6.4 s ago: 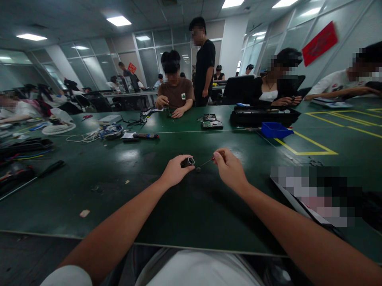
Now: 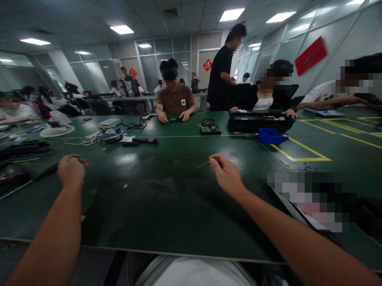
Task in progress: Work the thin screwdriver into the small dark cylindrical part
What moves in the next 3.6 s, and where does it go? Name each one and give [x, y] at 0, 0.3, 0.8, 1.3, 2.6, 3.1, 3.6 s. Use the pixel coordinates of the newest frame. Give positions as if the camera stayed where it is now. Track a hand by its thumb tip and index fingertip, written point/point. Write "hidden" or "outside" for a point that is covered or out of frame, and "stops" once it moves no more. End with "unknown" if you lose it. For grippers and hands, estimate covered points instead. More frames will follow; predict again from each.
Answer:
thin red-handled screwdriver: [207, 164] [207, 163] [208, 170] [207, 164] [208, 165] [211, 163] [214, 158]
small dark cylindrical part: [80, 160] [125, 152] [189, 164] [189, 170] [188, 170] [188, 169] [195, 174]
small round metal insert: hidden hidden hidden [192, 169] [193, 169] [203, 182] [203, 182]
left hand: [80, 161]/[82, 157] [124, 151]/[129, 150] [190, 167]/[194, 168] [192, 175]/[196, 166] [193, 175]/[196, 164] [192, 174]/[195, 163] [195, 180]/[201, 173]
right hand: [211, 159]/[208, 160] [211, 159]/[208, 160] [209, 160]/[209, 167] [213, 158]/[209, 160] [212, 158]/[211, 156] [218, 153]/[218, 158] [222, 151]/[220, 154]

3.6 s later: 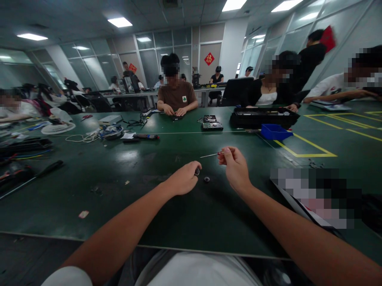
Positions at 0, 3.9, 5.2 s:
small round metal insert: [207, 180] hidden [194, 167]
right hand: [224, 147]/[222, 150] [219, 150]/[217, 154] [216, 152]/[214, 155]

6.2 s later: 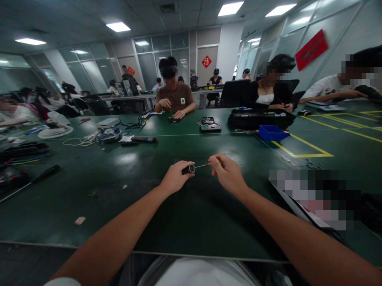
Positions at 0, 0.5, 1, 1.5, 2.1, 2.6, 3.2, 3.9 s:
left hand: [193, 175]/[196, 164] [192, 174]/[195, 164] [194, 175]/[197, 164] [194, 175]/[198, 165] [192, 176]/[197, 166] [193, 177]/[197, 167] [191, 168]/[191, 160] [201, 177]/[201, 173]
right hand: [211, 158]/[208, 164] [212, 158]/[209, 156] [217, 152]/[216, 158] [214, 156]/[212, 158] [214, 156]/[212, 159] [211, 158]/[209, 160] [217, 154]/[215, 156] [218, 154]/[215, 155]

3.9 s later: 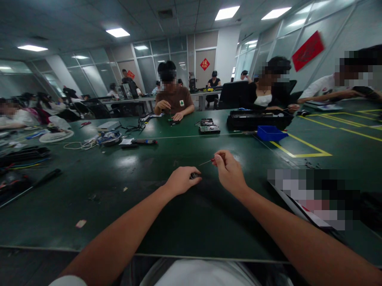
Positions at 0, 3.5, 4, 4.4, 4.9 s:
small dark cylindrical part: [193, 176] [72, 175] [100, 163] [167, 158] [187, 170]
left hand: [200, 178]/[200, 175] [71, 173]/[70, 170] [102, 162]/[102, 155] [169, 158]/[173, 152] [191, 175]/[194, 166]
right hand: [216, 155]/[214, 156] [210, 160]/[208, 161] [210, 159]/[208, 161] [209, 160]/[207, 162] [211, 159]/[210, 159]

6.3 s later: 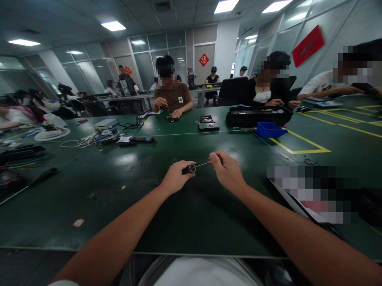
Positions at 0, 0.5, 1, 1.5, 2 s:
thin red-handled screwdriver: [207, 163] [207, 161] [212, 157] [215, 149] [214, 149]
small dark cylindrical part: [189, 169] [189, 168] [188, 166] [201, 176] hidden
small round metal insert: [192, 168] [192, 167] [207, 176] [225, 187] hidden
left hand: [194, 175]/[197, 164] [193, 173]/[196, 162] [192, 171]/[195, 159] [210, 180]/[207, 177] [226, 188]/[222, 184]
right hand: [211, 155]/[208, 160] [212, 154]/[210, 153] [219, 148]/[218, 153] [222, 148]/[221, 146] [221, 149]/[219, 146]

